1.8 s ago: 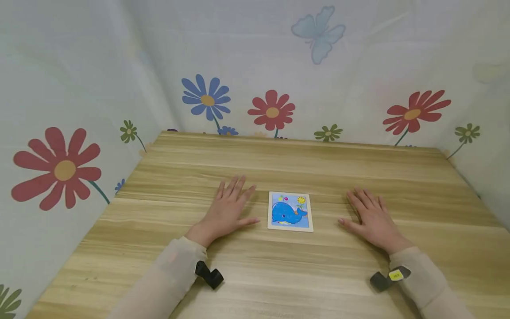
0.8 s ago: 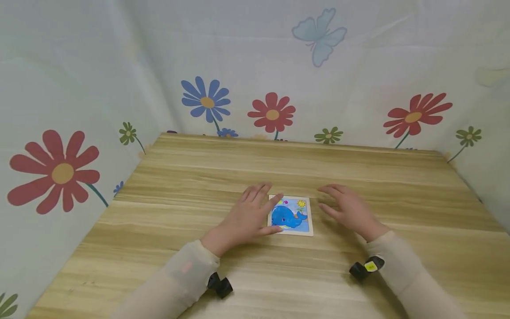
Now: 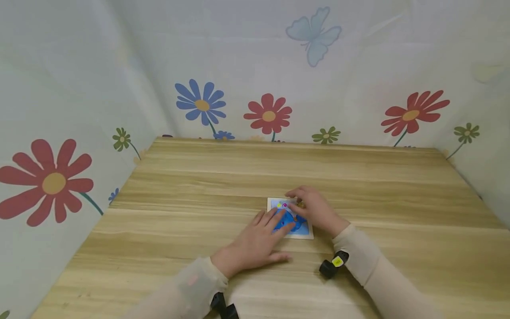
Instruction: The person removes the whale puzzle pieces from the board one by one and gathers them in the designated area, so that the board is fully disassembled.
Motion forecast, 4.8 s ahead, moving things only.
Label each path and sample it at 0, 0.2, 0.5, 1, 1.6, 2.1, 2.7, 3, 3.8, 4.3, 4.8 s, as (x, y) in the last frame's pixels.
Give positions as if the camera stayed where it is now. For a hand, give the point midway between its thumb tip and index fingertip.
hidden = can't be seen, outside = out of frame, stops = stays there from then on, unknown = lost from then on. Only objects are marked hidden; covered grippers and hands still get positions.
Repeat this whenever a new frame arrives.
pale blue corner puzzle piece: (276, 205) (276, 205) (275, 205) (275, 205) (276, 204) (284, 198) (306, 197) (311, 199) (315, 203) stops
right hand: (281, 199) (275, 201) (274, 203) (275, 203) (275, 200) (282, 192) (303, 191) (310, 192) (312, 197) (311, 197) (301, 191)

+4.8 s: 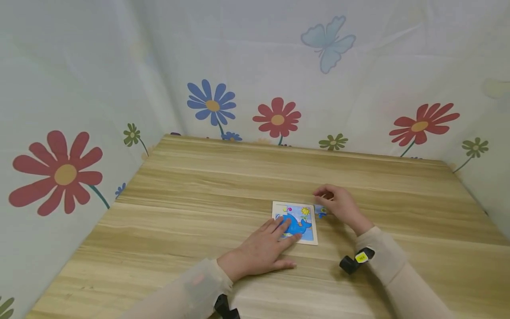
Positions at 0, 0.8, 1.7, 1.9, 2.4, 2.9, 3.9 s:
puzzle piece with magenta spot: (292, 210) (292, 210) (292, 209) (291, 209) (292, 209) (292, 210) (303, 201)
right hand: (308, 195) (288, 201) (283, 207) (283, 207) (285, 206) (284, 204) (298, 195)

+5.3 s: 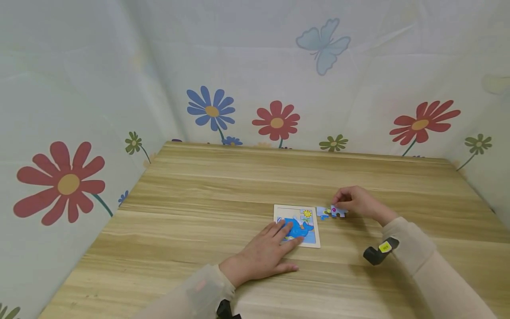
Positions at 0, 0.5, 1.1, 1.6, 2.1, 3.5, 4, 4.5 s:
yellow sun puzzle piece: (308, 214) (308, 214) (308, 214) (308, 214) (308, 214) (308, 213) (309, 214) (322, 205)
right hand: (327, 204) (328, 206) (328, 203) (320, 201) (304, 211) (299, 212) (303, 207) (314, 198)

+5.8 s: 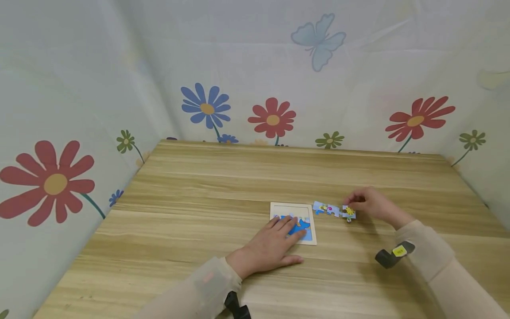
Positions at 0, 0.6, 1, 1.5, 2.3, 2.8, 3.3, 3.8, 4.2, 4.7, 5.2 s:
whale tail puzzle piece: (304, 224) (304, 224) (304, 224) (304, 224) (305, 224) (304, 223) (305, 223) (311, 218) (324, 214) (340, 218) (349, 225)
right hand: (339, 204) (340, 206) (339, 203) (324, 204) (304, 219) (304, 217) (303, 216) (311, 211) (323, 208) (336, 210) (346, 218)

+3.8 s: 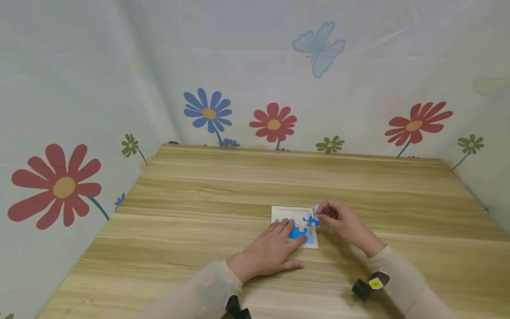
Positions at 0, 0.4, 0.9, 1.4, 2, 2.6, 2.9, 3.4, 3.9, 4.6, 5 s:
whale tail puzzle piece: (312, 221) (325, 217) (340, 221) (349, 228) (352, 231) stops
right hand: (311, 214) (323, 211) (336, 213) (346, 221) (347, 224) (346, 223) (340, 217) (321, 209) (302, 213) (288, 219) (289, 218)

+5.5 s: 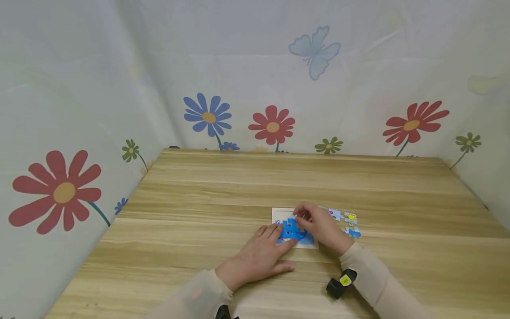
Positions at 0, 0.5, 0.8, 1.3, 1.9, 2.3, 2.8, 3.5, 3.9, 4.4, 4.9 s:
blue whale body puzzle piece: (293, 224) (297, 221) (306, 215) (319, 215) (333, 226) (334, 228) stops
right hand: (289, 216) (294, 210) (301, 204) (314, 204) (327, 214) (328, 218) (329, 218) (313, 211) (298, 211) (281, 219) (280, 220)

